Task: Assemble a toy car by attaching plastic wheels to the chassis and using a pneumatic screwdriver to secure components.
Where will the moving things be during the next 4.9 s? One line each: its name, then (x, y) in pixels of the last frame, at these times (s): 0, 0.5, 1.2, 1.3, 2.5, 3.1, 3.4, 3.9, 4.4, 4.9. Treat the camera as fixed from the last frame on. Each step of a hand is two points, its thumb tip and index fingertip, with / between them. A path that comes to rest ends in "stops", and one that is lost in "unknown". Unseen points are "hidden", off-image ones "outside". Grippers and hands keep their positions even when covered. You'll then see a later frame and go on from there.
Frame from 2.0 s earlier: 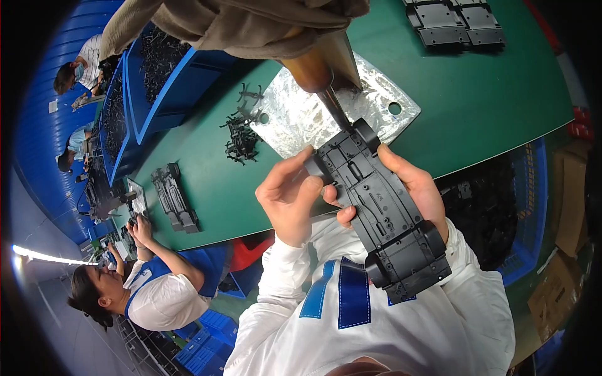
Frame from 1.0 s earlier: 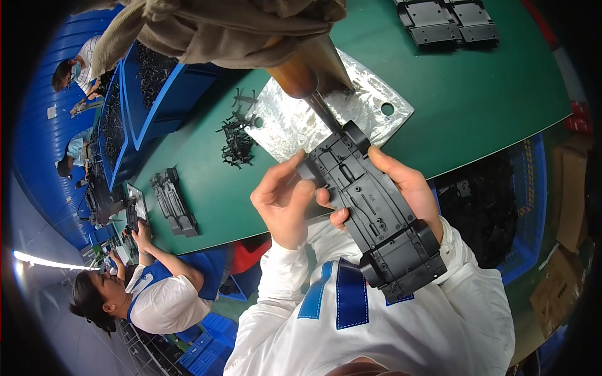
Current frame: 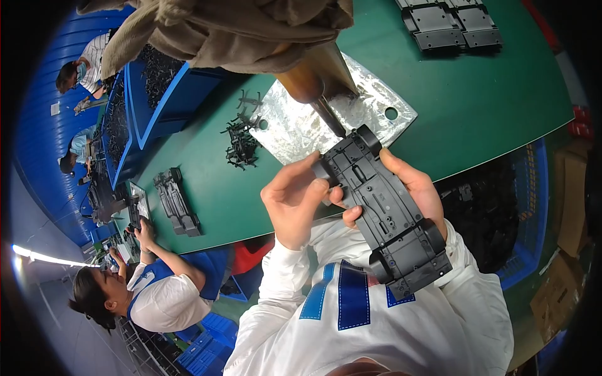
black toy car chassis: (382, 210) (393, 202) (394, 199) stops
left hand: (318, 177)/(311, 156) (341, 169)/(332, 141) (341, 168)/(328, 136) stops
right hand: (383, 149)/(339, 161) (401, 143)/(357, 149) (407, 138)/(359, 144) (407, 138)/(358, 144) (406, 137)/(358, 146) (407, 135)/(358, 142) stops

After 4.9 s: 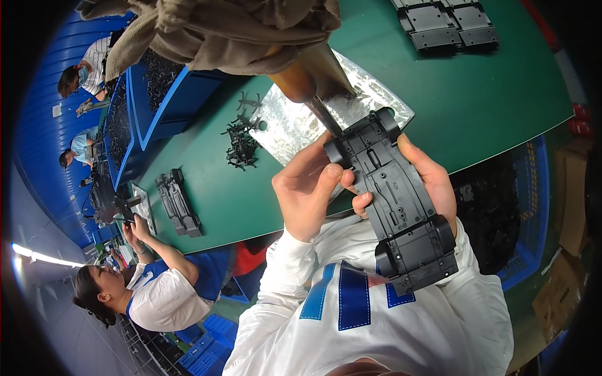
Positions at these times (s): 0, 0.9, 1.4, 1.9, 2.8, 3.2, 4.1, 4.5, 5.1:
black toy car chassis: (393, 196) (393, 198) (394, 197) (392, 197) (388, 187) (385, 180) (381, 173) stops
left hand: (338, 166)/(327, 135) (338, 168)/(326, 136) (338, 164)/(327, 135) (337, 168)/(325, 136) (333, 158)/(325, 133) (327, 150)/(323, 129) (318, 142)/(318, 122) (318, 140)/(317, 117) (312, 143)/(312, 121)

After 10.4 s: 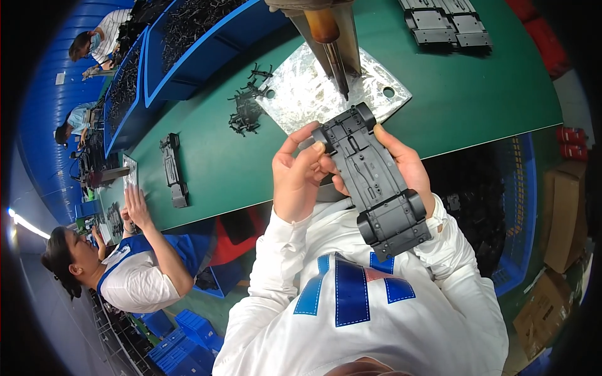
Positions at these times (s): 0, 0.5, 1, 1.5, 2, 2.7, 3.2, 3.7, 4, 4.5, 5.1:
black toy car chassis: (370, 177) (361, 177) (359, 167) (352, 154) stops
left hand: (318, 148)/(320, 126) (312, 144)/(309, 121) (311, 132)/(308, 112) (303, 114)/(306, 98) (299, 111)/(303, 96) stops
right hand: (381, 125)/(335, 137) (370, 131)/(352, 135) (367, 123)/(350, 126) (363, 110)/(349, 116) stops

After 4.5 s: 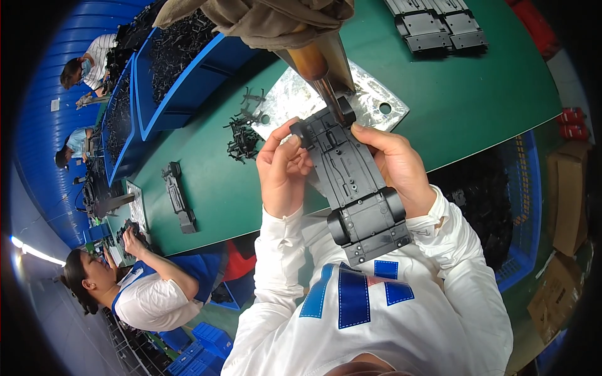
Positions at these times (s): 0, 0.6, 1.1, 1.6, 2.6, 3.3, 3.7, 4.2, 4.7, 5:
black toy car chassis: (349, 176) (349, 176) (349, 175) (351, 177) (349, 177) (349, 177) (348, 176) (359, 198) (352, 238) (347, 250)
right hand: (359, 128)/(343, 134) (359, 128)/(342, 134) (358, 128)/(343, 134) (360, 129)/(344, 134) (358, 129)/(343, 134) (360, 127)/(343, 134) (361, 125)/(343, 133) (368, 152)/(350, 158) (372, 205)/(353, 215) (367, 220)/(345, 226)

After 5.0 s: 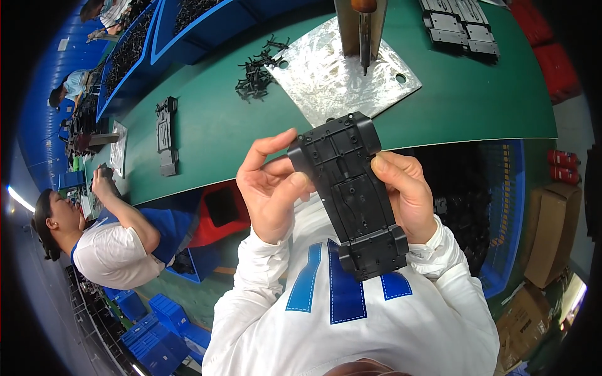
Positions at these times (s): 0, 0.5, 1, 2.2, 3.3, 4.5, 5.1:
black toy car chassis: (351, 193) (331, 204) (297, 287) (320, 185) (301, 158) (181, 119) (161, 131)
left hand: (294, 173)/(287, 130) (287, 187)/(277, 142) (286, 296)/(228, 274) (296, 184)/(275, 143) (298, 185)/(311, 171) (187, 133)/(171, 133) (205, 135)/(185, 129)
right hand: (378, 161)/(354, 163) (367, 173)/(343, 175) (358, 281)/(335, 266) (361, 153)/(342, 153) (332, 121)/(320, 124) (468, 80)/(464, 69) (420, 7)/outside

